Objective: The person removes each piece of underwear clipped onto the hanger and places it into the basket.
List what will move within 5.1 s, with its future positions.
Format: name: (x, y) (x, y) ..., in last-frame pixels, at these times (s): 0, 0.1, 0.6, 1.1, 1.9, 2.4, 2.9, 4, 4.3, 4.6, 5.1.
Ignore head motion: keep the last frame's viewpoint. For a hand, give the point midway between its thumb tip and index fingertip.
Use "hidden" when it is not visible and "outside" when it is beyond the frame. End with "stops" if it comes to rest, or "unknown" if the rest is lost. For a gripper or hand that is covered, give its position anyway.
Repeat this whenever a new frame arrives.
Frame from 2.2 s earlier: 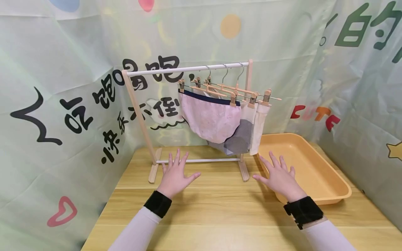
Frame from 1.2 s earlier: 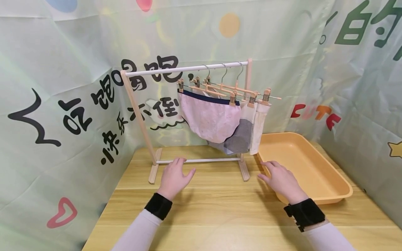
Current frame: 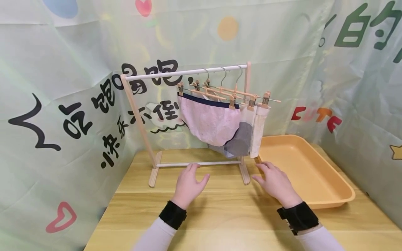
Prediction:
pink underwear with navy trim: (209, 121) (209, 121) (209, 121) (209, 121) (209, 121) (209, 121) (211, 111) (207, 111) (200, 110) (216, 133) (203, 135)
wooden clip hanger: (206, 93) (206, 93) (206, 93) (206, 93) (206, 93) (206, 93) (205, 94) (201, 95) (197, 96) (192, 97) (184, 98)
left hand: (208, 171) (210, 171) (213, 169) (212, 165) (225, 121) (233, 101) (238, 99) (234, 108) (221, 106) (209, 104) (191, 102)
right hand: (258, 170) (257, 170) (249, 168) (245, 166) (243, 168) (244, 168) (245, 167) (244, 169) stops

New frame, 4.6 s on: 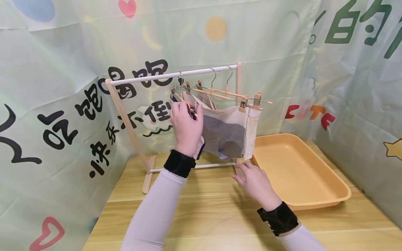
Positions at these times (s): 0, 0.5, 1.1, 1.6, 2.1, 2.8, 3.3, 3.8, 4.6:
pink underwear with navy trim: (200, 144) (188, 145) (175, 138) (170, 135) (170, 130) (166, 128) (160, 128) (159, 130) (160, 138)
wooden clip hanger: (182, 99) (174, 100) (167, 101) (165, 102) (161, 101) (157, 100) (153, 101) (151, 103) (151, 114)
left hand: (200, 107) (180, 106) (168, 108) (161, 109) (157, 110) (152, 109) (148, 112) (146, 118) (146, 130)

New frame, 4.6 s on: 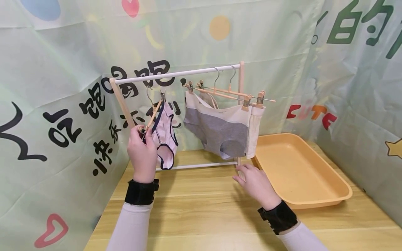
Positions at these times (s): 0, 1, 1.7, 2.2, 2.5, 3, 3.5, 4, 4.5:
pink underwear with navy trim: (165, 136) (166, 151) (169, 158) (172, 163) (174, 165) (184, 166) (190, 171) (198, 175) (201, 178)
wooden clip hanger: (155, 113) (157, 128) (160, 136) (166, 141) (168, 141) (179, 141) (188, 145) (197, 150) (200, 153)
left hand: (149, 128) (151, 146) (153, 153) (155, 156) (156, 156) (159, 157) (166, 161) (172, 164) (171, 163)
right hand: (238, 174) (237, 175) (238, 175) (237, 175) (237, 175) (238, 170) (238, 170) (239, 170) (243, 160)

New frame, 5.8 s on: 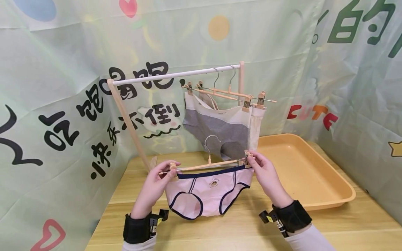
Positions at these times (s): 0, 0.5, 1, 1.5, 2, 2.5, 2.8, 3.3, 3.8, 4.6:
pink underwear with navy trim: (210, 192) (211, 192) (214, 191) (219, 193) (223, 193) (225, 196) (224, 197) stops
wooden clip hanger: (210, 165) (209, 165) (208, 166) (209, 166) (209, 168) (207, 174) (206, 176) stops
left hand: (181, 168) (180, 169) (179, 167) (181, 165) (199, 169) (206, 172) (206, 175) stops
right hand: (251, 155) (252, 155) (253, 156) (252, 156) (248, 157) (243, 163) (241, 164) (239, 166) stops

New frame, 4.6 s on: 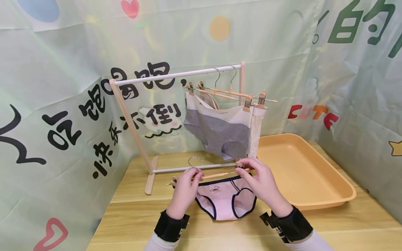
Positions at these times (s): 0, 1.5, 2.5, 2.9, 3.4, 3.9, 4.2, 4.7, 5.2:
right hand: (241, 168) (241, 168) (241, 169) (240, 169) (240, 168) (240, 165) (239, 165) (237, 167) (229, 176)

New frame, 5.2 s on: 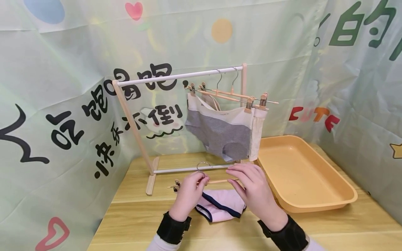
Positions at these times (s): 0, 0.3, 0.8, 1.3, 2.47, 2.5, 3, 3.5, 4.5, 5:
pink underwear with navy trim: (220, 204) (220, 204) (220, 204) (220, 204) (220, 204) (220, 204) (216, 205) (212, 203) (209, 201) (208, 202)
wooden clip hanger: (210, 182) (212, 183) (214, 185) (216, 186) (218, 187) (218, 187) (219, 184) (221, 180) (223, 178) (224, 178)
left hand: (212, 180) (214, 182) (216, 184) (218, 186) (220, 186) (220, 186) (205, 173) (191, 164) (193, 170) (194, 170)
right hand: (231, 177) (225, 183) (223, 185) (223, 189) (223, 191) (223, 191) (226, 187) (229, 183) (230, 180) (230, 179)

